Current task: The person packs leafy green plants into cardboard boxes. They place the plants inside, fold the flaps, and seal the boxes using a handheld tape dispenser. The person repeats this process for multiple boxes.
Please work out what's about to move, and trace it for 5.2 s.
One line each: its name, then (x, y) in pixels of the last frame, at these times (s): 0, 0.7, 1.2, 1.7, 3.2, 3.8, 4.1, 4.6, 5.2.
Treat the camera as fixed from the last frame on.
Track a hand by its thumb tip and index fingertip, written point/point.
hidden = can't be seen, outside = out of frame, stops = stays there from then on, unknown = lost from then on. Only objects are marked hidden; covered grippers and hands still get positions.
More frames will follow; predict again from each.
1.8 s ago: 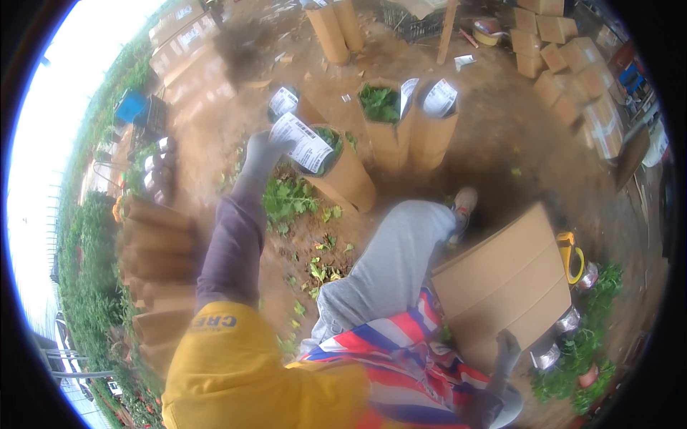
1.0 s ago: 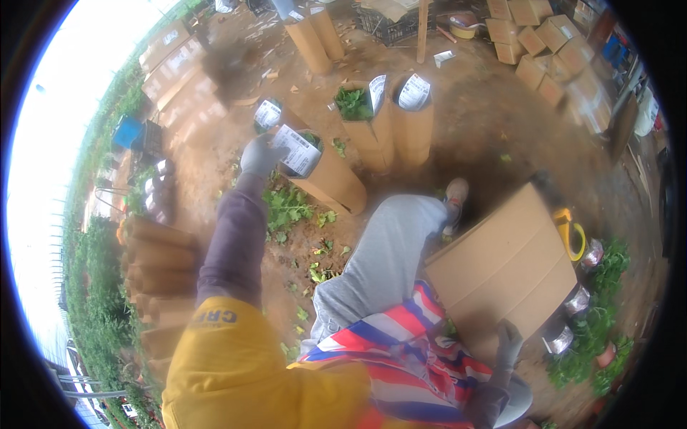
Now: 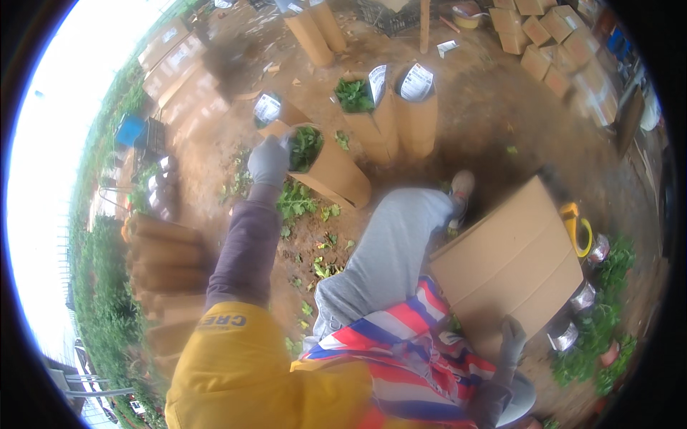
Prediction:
creased cardboard sheet: (507, 265) (508, 262) (515, 272) (517, 273) (560, 245) (567, 254) (567, 254) (567, 254) (567, 240)
left hand: (284, 139)/(274, 148) (279, 145)/(263, 146) (471, 251)/(463, 221) (465, 245)/(458, 243) (530, 205)/(519, 183) (558, 249)/(561, 238) (556, 235)/(557, 227) (556, 198)/(553, 187) (509, 216)/(483, 208)
right hand: (506, 325)/(507, 318) (509, 325)/(509, 319) (513, 337)/(508, 336) (511, 334)/(504, 332) (577, 288)/(577, 294) (437, 322)/(434, 325) (429, 317)/(427, 321) (508, 311)/(507, 316) (554, 303)/(564, 312)

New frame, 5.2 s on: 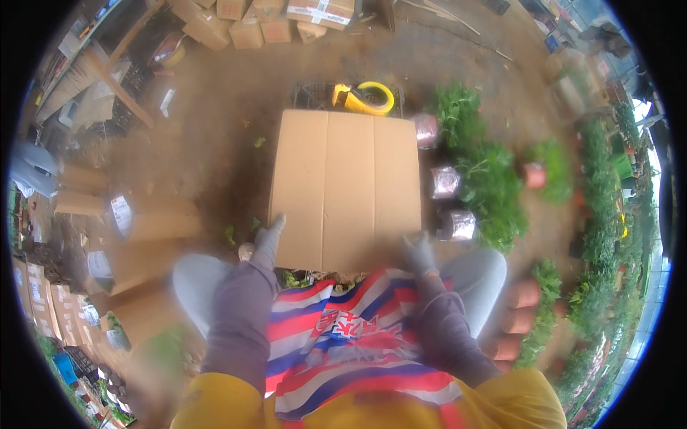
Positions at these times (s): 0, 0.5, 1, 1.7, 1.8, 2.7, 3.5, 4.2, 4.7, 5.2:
creased cardboard sheet: (346, 190) (336, 173) (329, 182) (330, 187) (329, 184) (352, 173) (351, 174) (350, 161) (349, 165) (367, 162)
leafy plant in plastic-wrapped pot: (483, 225) (483, 225) hidden hidden hidden (480, 215) (558, 199) (322, 174) (317, 167) (325, 181)
left hand: (283, 215)/(266, 224) (330, 221)/(318, 206) (369, 222)/(366, 207) (370, 233)/(368, 230) (367, 234)/(363, 233) (319, 273)/(314, 260) (331, 253)/(337, 247) (318, 239)/(323, 237) (348, 247)/(347, 247) (342, 240)/(342, 238)
right hand: (400, 238)/(424, 228) (384, 226)/(407, 212) (306, 210)/(316, 178) (336, 213)/(336, 191) (373, 204)/(374, 183) (472, 228)/(458, 218) (532, 227)/(526, 216) (381, 179)/(374, 177) (389, 206)/(389, 174) (390, 229)/(405, 186)

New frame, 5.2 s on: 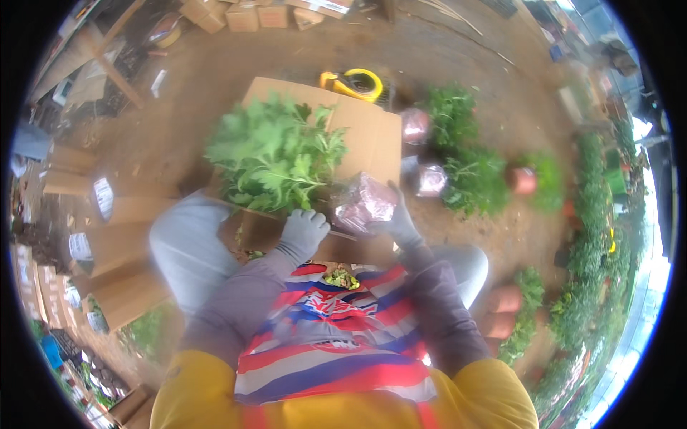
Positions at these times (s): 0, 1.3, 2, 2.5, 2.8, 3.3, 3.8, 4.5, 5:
creased cardboard sheet: (349, 156) (312, 188) (302, 176) (290, 185) (287, 175) (297, 180) (297, 186) (299, 175) (290, 178)
leafy plant in plastic-wrapped pot: (306, 172) (312, 166) (304, 177) (304, 151) (305, 140) (311, 150) (309, 152) (314, 145) (308, 149)
left hand: (320, 234)/(320, 231) (336, 228)/(334, 224) (338, 234)/(346, 209) (349, 192)/(348, 186) (355, 184)/(358, 168) (355, 208)/(365, 172) (353, 202)/(349, 191) (360, 196)/(361, 174) (357, 203)/(366, 179)
right hand: (370, 226)/(389, 183) (386, 219)/(390, 180) (390, 223)/(382, 191) (374, 205)/(380, 171) (372, 184)/(377, 162) (380, 211)/(400, 165) (386, 215)/(395, 167) (373, 183)/(387, 162) (383, 179)/(380, 156)

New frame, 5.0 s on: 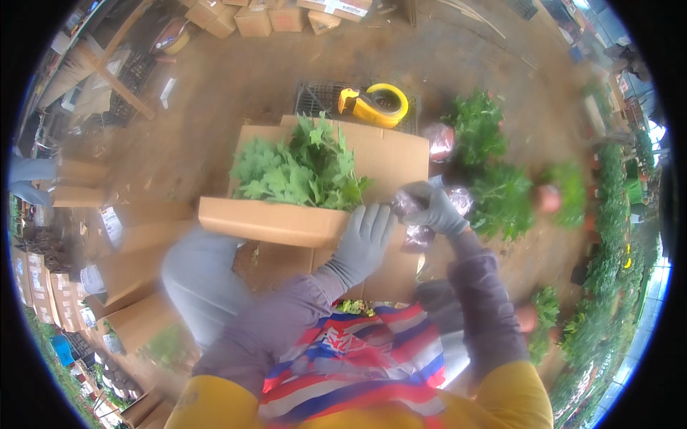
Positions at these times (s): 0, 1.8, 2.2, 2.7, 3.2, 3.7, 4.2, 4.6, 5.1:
creased cardboard sheet: (306, 214) (318, 215) (315, 215) (320, 222) (320, 226) (313, 216) (312, 199) (319, 202) (295, 213)
leafy plant in plastic-wrapped pot: (325, 179) (336, 184) (332, 181) (328, 182) (327, 190) (334, 192) (324, 166) (331, 170) (273, 185)
yellow tape dispenser: (376, 105) (416, 312) (421, 136) (411, 145) stops
left hand: (378, 242)/(388, 216) (393, 237)/(391, 207) (395, 236)/(404, 194) (393, 237)/(406, 195) (357, 180)/(364, 166) (325, 189)/(315, 188) (309, 136)/(290, 129) (347, 145)/(333, 140) (364, 180)/(362, 179)
right hand: (406, 216)/(404, 187) (418, 286)/(437, 268) (424, 173)/(419, 150) (403, 233)/(416, 194) (375, 244)/(408, 194) (390, 200)/(399, 188) (394, 165)/(398, 175) (395, 170)/(398, 169) (402, 175)/(396, 168)

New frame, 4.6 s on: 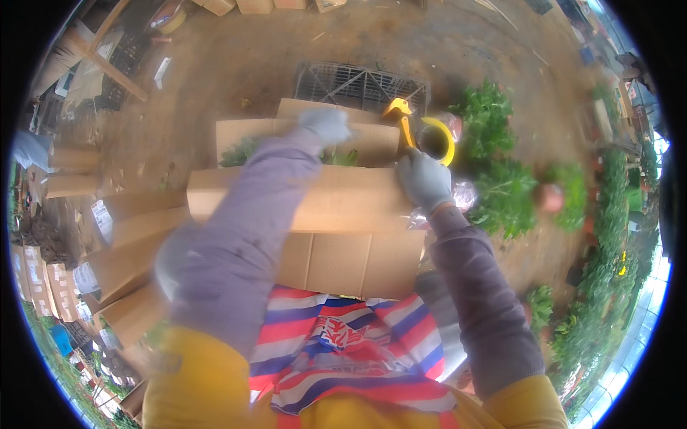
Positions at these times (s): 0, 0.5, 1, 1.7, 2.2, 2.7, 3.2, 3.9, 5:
creased cardboard sheet: (320, 193) (295, 206) (306, 210) (307, 211) (306, 211) (301, 201) (297, 164) (341, 215) (318, 144)
leafy plant in plastic-wrapped pot: (335, 159) (272, 175) (320, 174) (422, 212) (425, 213) (417, 192) (421, 156) (433, 207) (431, 157)
yellow tape dispenser: (422, 135) (422, 135) (422, 135) (417, 134) (451, 155) (440, 247) (434, 232) (442, 271) (410, 221)
left hand: (353, 133)/(337, 126) (370, 173)/(368, 172) (314, 224)/(306, 168) (389, 239)/(387, 192) (392, 237)/(391, 192) (393, 222)/(383, 180) (373, 192)/(379, 137) (385, 214)/(394, 194) (379, 174)/(387, 118)
right hand: (404, 163)/(406, 161) (411, 170)/(404, 161) (412, 174)/(403, 171) (420, 161)/(429, 126) (458, 155)/(458, 120) (457, 233)/(463, 210) (446, 229)/(456, 204) (438, 294)/(467, 264) (418, 217)/(435, 196)

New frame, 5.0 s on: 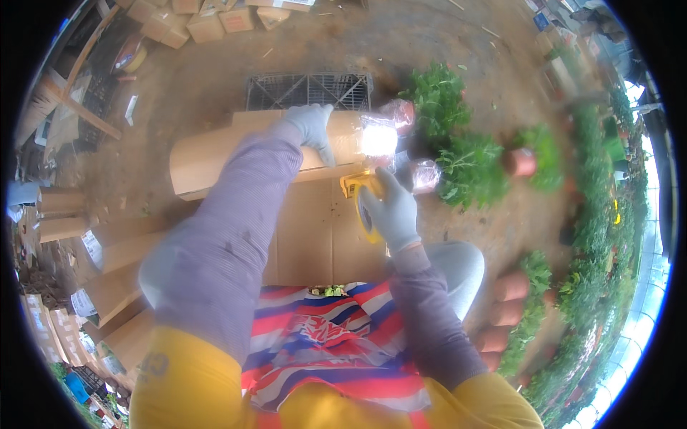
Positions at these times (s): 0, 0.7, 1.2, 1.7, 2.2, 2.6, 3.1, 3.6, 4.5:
creased cardboard sheet: (268, 148) (281, 157) (260, 159) (262, 162) (263, 164) (269, 153) (269, 149) (265, 152) (267, 160)
leafy plant in plastic-wrapped pot: (376, 139) (374, 109) hidden hidden hidden (355, 108) (360, 107) (368, 107) (379, 181)
yellow tape dispenser: (367, 204) (387, 171) (293, 146) (281, 144) (254, 114) (309, 225) (312, 225) (411, 209) (396, 122)
left hand: (328, 165)/(329, 113) (292, 181)/(277, 126) (259, 160)/(238, 138) (264, 179)/(253, 143) (279, 193)/(255, 161) (273, 176)/(252, 137) (274, 155)/(264, 122) (305, 162)/(288, 115) (344, 202)/(345, 142)
right hand: (369, 196)/(383, 174) (427, 157)/(424, 135) (315, 112)/(319, 92) (297, 111)/(309, 86) (236, 85)/(243, 82) (300, 205)/(312, 180) (302, 208)/(317, 188) (443, 192)/(443, 172) (403, 101)/(400, 94)

